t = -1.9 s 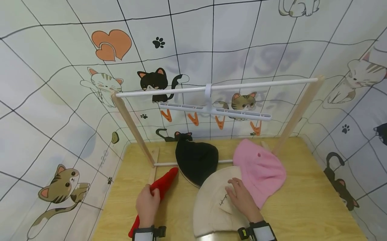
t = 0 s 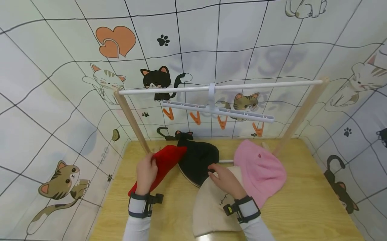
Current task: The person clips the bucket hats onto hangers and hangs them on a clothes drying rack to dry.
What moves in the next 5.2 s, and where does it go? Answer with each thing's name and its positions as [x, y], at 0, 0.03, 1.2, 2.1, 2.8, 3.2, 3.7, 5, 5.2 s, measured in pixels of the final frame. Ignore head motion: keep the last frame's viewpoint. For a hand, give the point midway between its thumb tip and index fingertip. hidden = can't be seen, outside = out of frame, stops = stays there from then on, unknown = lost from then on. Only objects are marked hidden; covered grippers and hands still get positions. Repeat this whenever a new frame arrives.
red bucket hat: [161, 167] [161, 167] [161, 153] [166, 151] stops
left hand: [157, 157] [157, 156] [157, 144] [163, 142] [163, 140] [163, 136] [162, 133] stops
right hand: [211, 171] [209, 171] [180, 133] [175, 111] [172, 103] [172, 104] [167, 110] [166, 118] [166, 119]

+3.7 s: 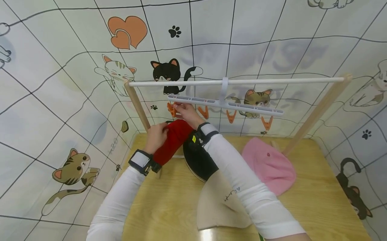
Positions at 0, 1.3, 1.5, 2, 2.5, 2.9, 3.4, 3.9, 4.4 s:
red bucket hat: [171, 141] [174, 142] [175, 142] [174, 143] [170, 143] [170, 144] [172, 147] [174, 150] [191, 158]
left hand: [171, 127] [171, 127] [170, 127] [168, 127] [162, 127] [161, 131] [161, 135] [163, 137] [165, 137]
right hand: [176, 104] [174, 113] [175, 113] [174, 113] [180, 124] [192, 135] [203, 139] [211, 139] [218, 141]

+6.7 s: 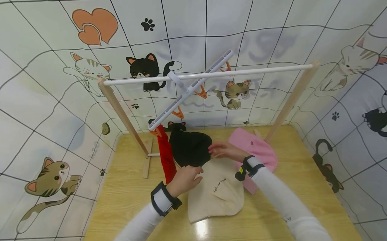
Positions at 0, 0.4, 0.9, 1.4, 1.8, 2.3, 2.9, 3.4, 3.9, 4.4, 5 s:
beige bucket hat: [215, 190] [215, 190] [217, 188] [216, 188] [216, 188] [215, 188] [210, 190] [206, 183] [205, 178] [203, 174] [202, 171]
left hand: [205, 177] [212, 184] [216, 198] [228, 207] [229, 213] [229, 208] [219, 211] [210, 198] [207, 190] [203, 183] [196, 167]
right hand: [214, 151] [217, 155] [221, 159] [222, 164] [221, 165] [219, 167] [221, 166] [221, 165] [222, 163] [225, 161] [227, 158]

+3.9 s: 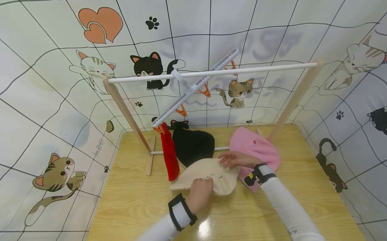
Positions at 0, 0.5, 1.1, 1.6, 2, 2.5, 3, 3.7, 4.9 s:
beige bucket hat: [207, 176] [206, 171] [205, 169] [204, 166] [203, 164] [201, 158] [197, 151] [195, 147] [192, 147]
left hand: [209, 188] [206, 181] [199, 165] [198, 159] [197, 156] [194, 149] [191, 143] [187, 139] [186, 141]
right hand: [225, 162] [227, 159] [230, 156] [230, 154] [232, 149] [229, 141] [225, 141] [220, 137] [187, 110]

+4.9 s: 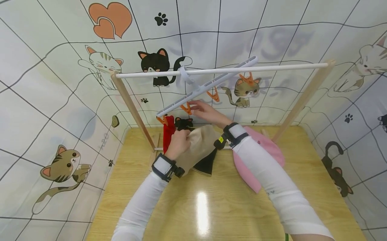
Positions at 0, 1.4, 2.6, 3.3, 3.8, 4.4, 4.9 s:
beige bucket hat: [197, 145] [191, 142] [189, 143] [189, 142] [189, 139] [191, 136] [191, 136]
left hand: [191, 139] [184, 133] [180, 133] [182, 130] [182, 132] [182, 123] [196, 126]
right hand: [193, 107] [187, 104] [188, 103] [188, 104] [193, 106] [205, 122] [211, 134]

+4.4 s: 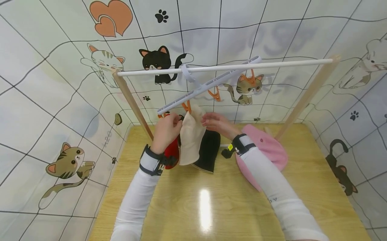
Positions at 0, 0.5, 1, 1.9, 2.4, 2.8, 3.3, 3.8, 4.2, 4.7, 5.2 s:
black bucket hat: [207, 151] [207, 151] [207, 151] [207, 151] [212, 138] [211, 139] [210, 143] [207, 147] [204, 150] stops
left hand: [183, 121] [197, 124] [215, 138] [215, 152] [214, 150] [217, 147] [218, 156] [216, 162] [212, 161] [212, 162] [215, 164]
right hand: [207, 119] [213, 131] [222, 144] [228, 159] [228, 162] [227, 163] [226, 164] stops

